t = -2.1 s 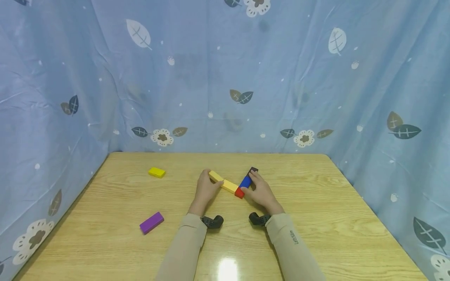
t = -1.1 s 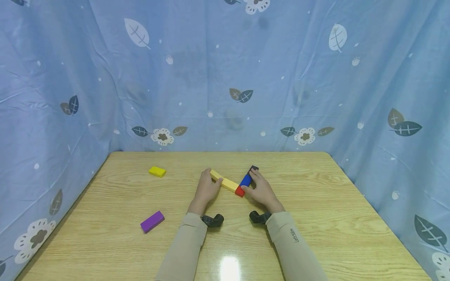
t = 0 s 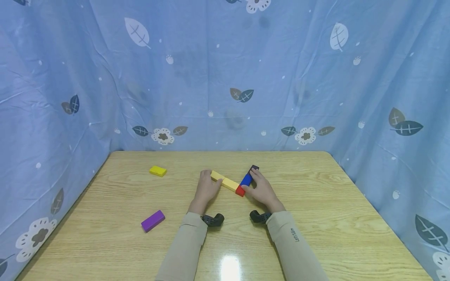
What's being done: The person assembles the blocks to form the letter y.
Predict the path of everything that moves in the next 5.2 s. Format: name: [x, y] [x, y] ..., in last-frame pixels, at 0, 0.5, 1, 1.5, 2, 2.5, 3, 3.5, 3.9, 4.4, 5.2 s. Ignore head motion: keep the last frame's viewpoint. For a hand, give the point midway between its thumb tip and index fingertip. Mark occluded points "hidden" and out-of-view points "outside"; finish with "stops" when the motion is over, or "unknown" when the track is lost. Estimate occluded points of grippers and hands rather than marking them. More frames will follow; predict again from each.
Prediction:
bright yellow block: [158, 170] [158, 170] [158, 170] [158, 170] [158, 170] [158, 170] [159, 171] [159, 171] [157, 170] [153, 171] [167, 175]
left hand: [217, 175] [212, 172] [207, 169] [177, 159] [156, 161] [155, 169] [158, 172] [157, 172] [155, 171] [151, 170] [167, 174]

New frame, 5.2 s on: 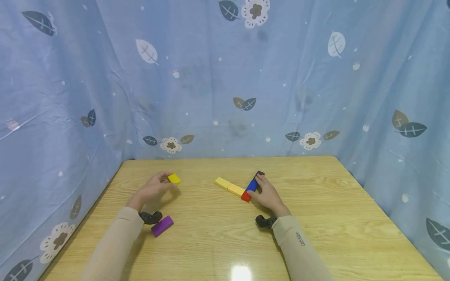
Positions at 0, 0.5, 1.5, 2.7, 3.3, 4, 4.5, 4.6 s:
bright yellow block: [174, 180] [198, 183] [233, 203] [241, 209] stops
left hand: [174, 180] [199, 184] [235, 204] [243, 210] [242, 208] stops

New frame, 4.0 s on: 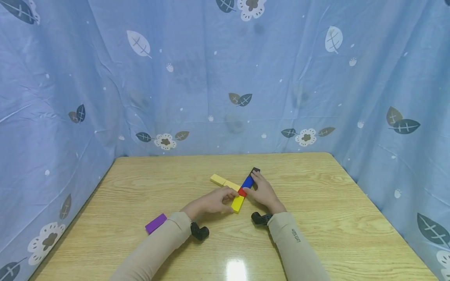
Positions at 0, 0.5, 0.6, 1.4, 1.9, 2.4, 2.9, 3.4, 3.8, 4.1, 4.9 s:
left hand: [238, 205] [238, 205] [237, 204] [237, 203] [235, 203] [218, 194] [189, 196] [168, 208] [160, 216] [158, 221] [159, 225]

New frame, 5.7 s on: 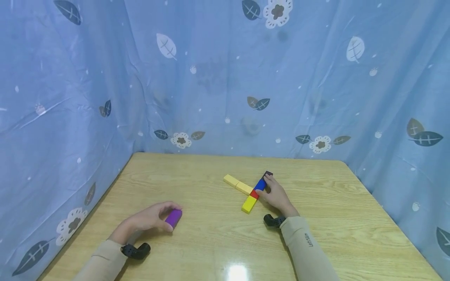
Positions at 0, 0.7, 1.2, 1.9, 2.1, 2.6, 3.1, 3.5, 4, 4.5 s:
purple block: [173, 219] [194, 205] [223, 206] [236, 214] [236, 214] [237, 216] stops
left hand: [177, 220] [200, 207] [229, 208] [242, 217] [242, 218] [242, 219] [243, 218] stops

